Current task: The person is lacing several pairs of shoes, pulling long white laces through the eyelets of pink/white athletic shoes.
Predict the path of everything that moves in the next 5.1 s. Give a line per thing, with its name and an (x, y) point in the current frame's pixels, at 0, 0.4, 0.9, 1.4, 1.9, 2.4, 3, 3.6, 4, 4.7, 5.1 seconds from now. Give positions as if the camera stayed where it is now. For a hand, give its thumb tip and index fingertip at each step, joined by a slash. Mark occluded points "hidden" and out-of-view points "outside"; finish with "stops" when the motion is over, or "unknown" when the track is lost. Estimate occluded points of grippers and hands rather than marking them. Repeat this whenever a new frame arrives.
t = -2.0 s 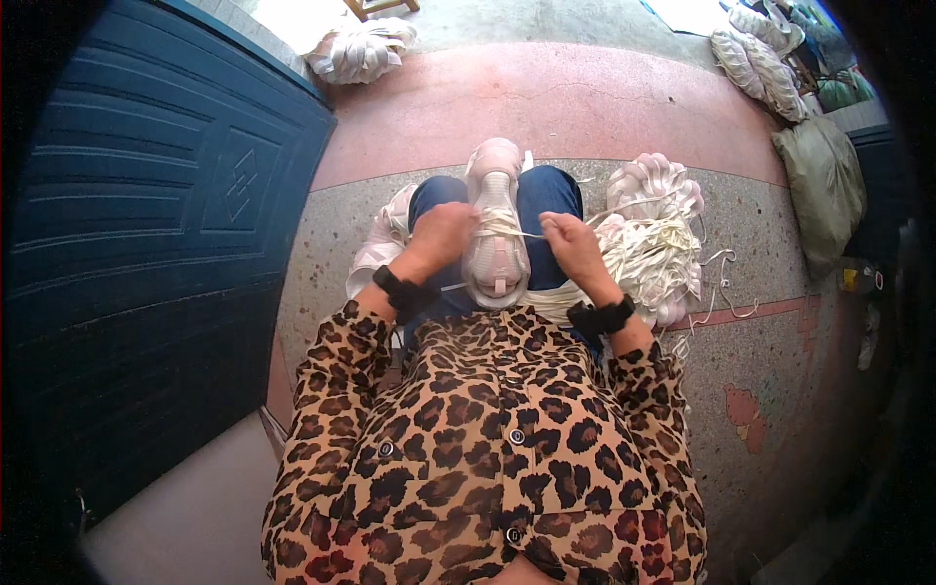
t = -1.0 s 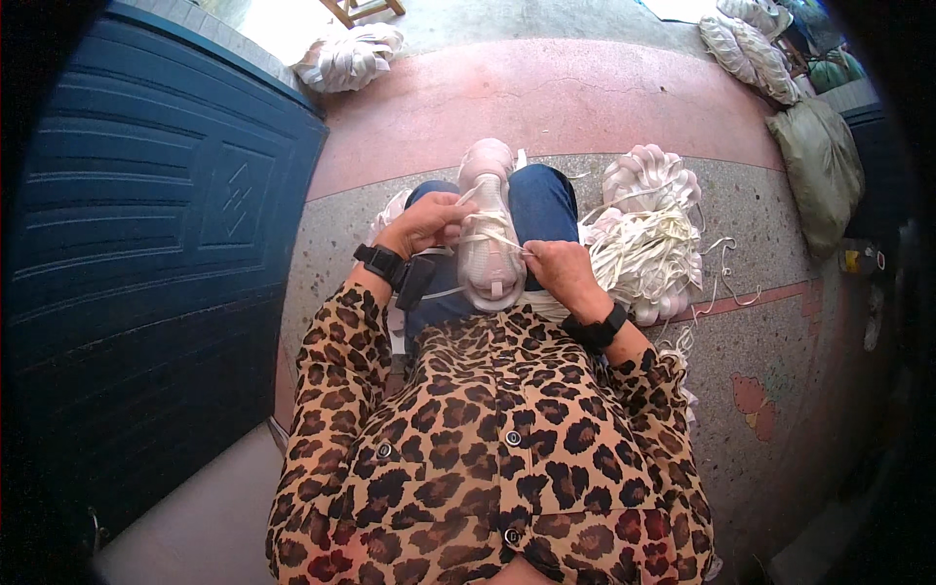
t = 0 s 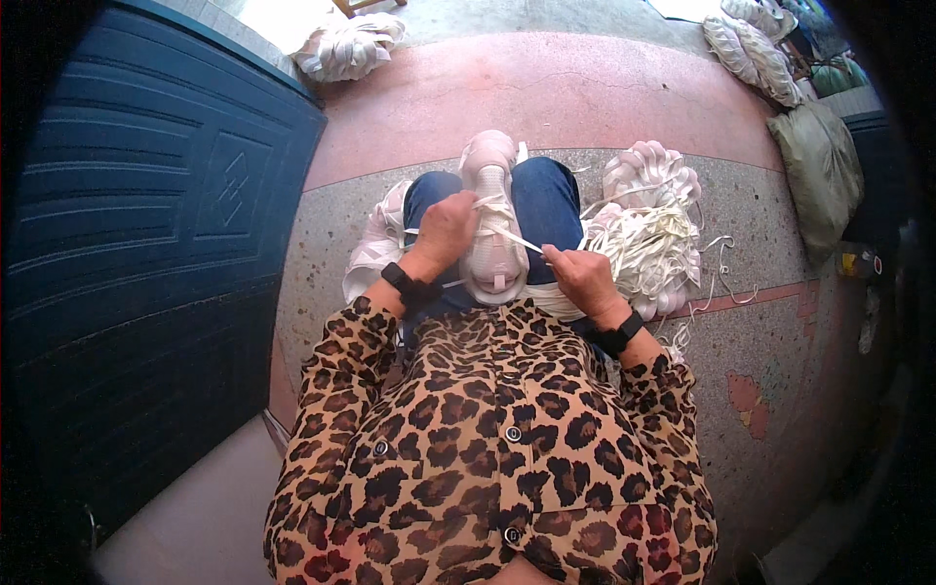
left hand: (475, 214)/(473, 202) (362, 184)/(372, 194) (352, 190)/(353, 198) (482, 217)/(476, 213) (494, 218)/(491, 218) (483, 217)/(478, 226) (480, 225)/(477, 227) (485, 220)/(484, 221) (482, 220)/(475, 223) (474, 225)/(470, 221) (414, 218)/(417, 231)
right hand: (558, 261)/(548, 252) (591, 260)/(588, 250) (533, 222)/(531, 220) (529, 233)/(534, 235) (521, 249)/(529, 249) (529, 263)/(532, 258) (530, 266)/(531, 254) (530, 265)/(533, 258) (528, 266)/(527, 258) (545, 272)/(540, 263) (606, 272)/(606, 261)

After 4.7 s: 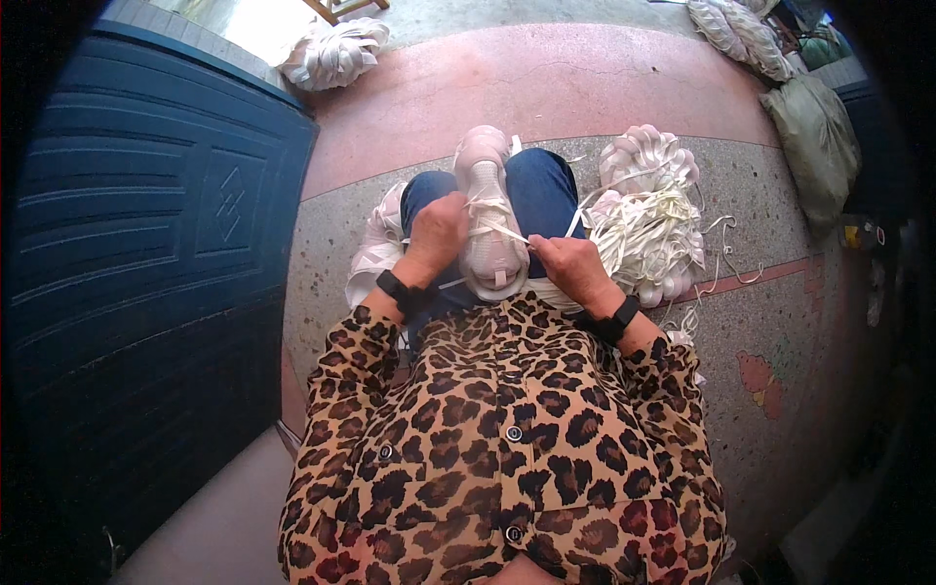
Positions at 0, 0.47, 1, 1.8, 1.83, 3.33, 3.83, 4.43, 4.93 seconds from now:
long white shoelace: (493, 219) (491, 220) (491, 209) (490, 207) (490, 206) (488, 206) (521, 199) (529, 202) (492, 198)
left hand: (466, 211)/(462, 207) (405, 209)/(409, 222) (174, 181)/(177, 180) (456, 229)/(454, 228) (456, 228)/(455, 226) (463, 234)/(463, 225) (515, 201)/(519, 182) (519, 189)/(515, 171) (468, 202)/(467, 191)
right hand: (541, 253)/(535, 244) (604, 248)/(603, 237) (528, 250)/(524, 243) (524, 229)/(524, 227) (523, 229)/(523, 228) (522, 230)/(525, 223) (518, 235)/(512, 221) (667, 144)/(657, 158) (525, 205)/(522, 204)

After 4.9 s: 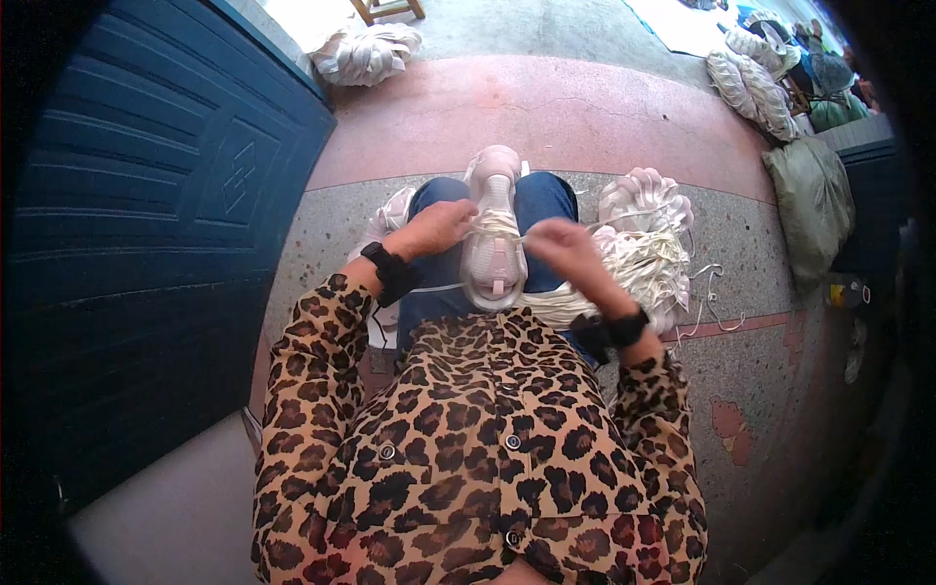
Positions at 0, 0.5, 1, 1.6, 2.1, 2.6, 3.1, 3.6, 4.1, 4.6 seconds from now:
long white shoelace: (497, 227) (494, 229) (500, 227) (502, 241) (507, 245) (506, 246) (497, 233) stops
left hand: (472, 227)/(472, 216) (466, 231)/(467, 216) (471, 222)/(468, 208) (470, 219)/(470, 221) (481, 241)/(484, 240) (491, 253)/(482, 251) (183, 110)/(188, 117) (468, 240)/(467, 242) (476, 252)/(473, 253) (482, 258)/(485, 251)
right hand: (531, 239)/(527, 237) (479, 249)/(484, 251) (481, 252)/(485, 247) (854, 372)/(840, 387) (818, 325)/(802, 323) (813, 297)/(812, 283) (528, 252)/(533, 245) (529, 266)/(536, 271) (510, 263)/(514, 245) (512, 263)/(512, 235)

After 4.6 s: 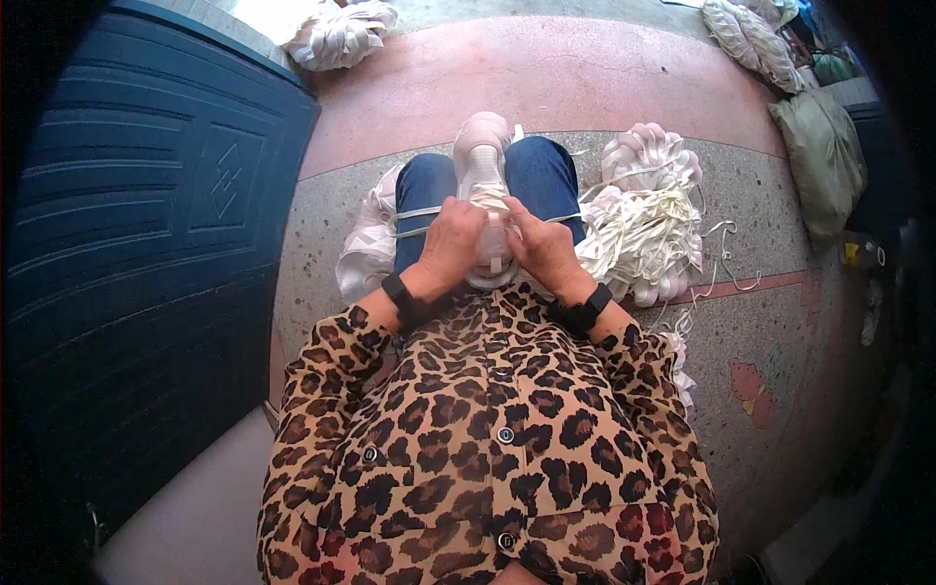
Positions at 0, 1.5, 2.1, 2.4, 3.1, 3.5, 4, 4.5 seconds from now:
long white shoelace: (490, 200) (466, 188) (470, 197) (477, 197) (481, 197) (477, 204) (482, 204) (486, 208)
left hand: (480, 226)/(483, 219) (219, 29)/(231, 28) (340, 83)/(340, 74) (459, 234)/(459, 224) (471, 223)/(469, 220) (247, 265)/(238, 268) (440, 216)/(439, 212) (469, 227)/(460, 221)
right hand: (511, 229)/(508, 201) (504, 222)/(501, 215) (494, 221)/(493, 216) (497, 220)/(491, 205) (487, 223)/(492, 206) (566, 191)/(569, 178) (567, 167)/(561, 144) (559, 218)/(555, 197)

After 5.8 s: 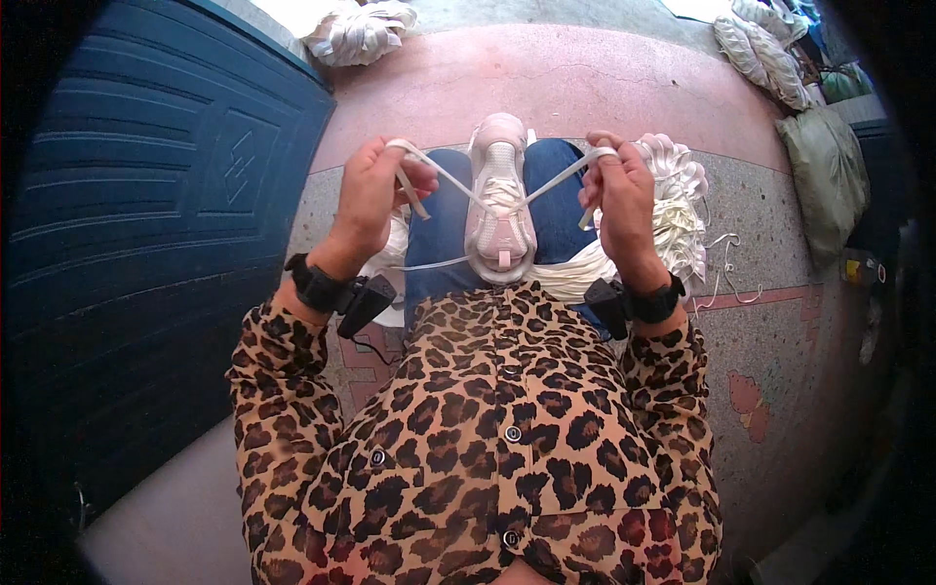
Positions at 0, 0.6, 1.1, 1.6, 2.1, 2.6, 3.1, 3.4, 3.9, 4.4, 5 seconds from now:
left hand: (397, 148)/(413, 154) (457, 220)/(463, 205) (452, 184)/(454, 187) (368, 165)/(373, 165) (466, 221)/(465, 221) (464, 225)/(464, 221) (481, 223)/(475, 218) (476, 231)/(469, 219) (470, 212)/(471, 205) (459, 214)/(455, 212) (470, 217)/(467, 219)
right hand: (602, 149)/(585, 141) (567, 237)/(564, 224) (548, 230)/(547, 228) (540, 224)/(543, 228) (532, 218)/(539, 218) (532, 221)/(541, 221) (529, 226)/(539, 227) (533, 231)/(538, 222) (531, 228)/(529, 221) (696, 169)/(676, 171) (491, 222)/(495, 221)

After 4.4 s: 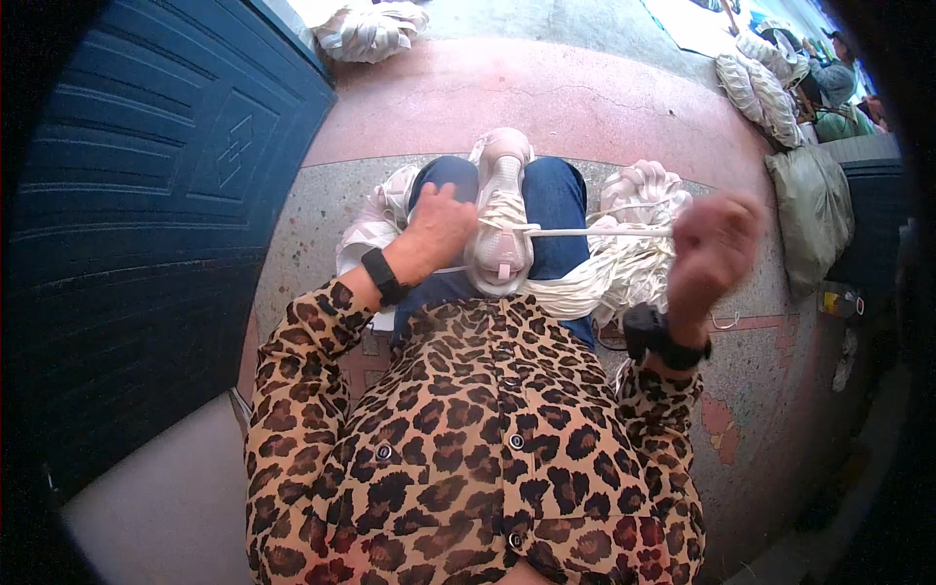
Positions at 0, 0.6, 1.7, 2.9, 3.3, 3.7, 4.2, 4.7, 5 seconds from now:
left hand: (461, 224)/(458, 221) (472, 228)/(468, 229) (496, 192)/(508, 204) (462, 235)/(458, 238) (459, 238)/(456, 238) (461, 239)/(459, 234) (457, 218)/(451, 224) (466, 226)/(461, 227) (466, 234)/(460, 234)
right hand: (705, 208)/(686, 208) (491, 235)/(495, 235) (782, 205)/(762, 195) (540, 246)/(544, 249) (527, 254)/(533, 251) (526, 253)/(529, 250) (539, 250)/(543, 250) (544, 241)/(547, 243) (543, 243)/(545, 244)

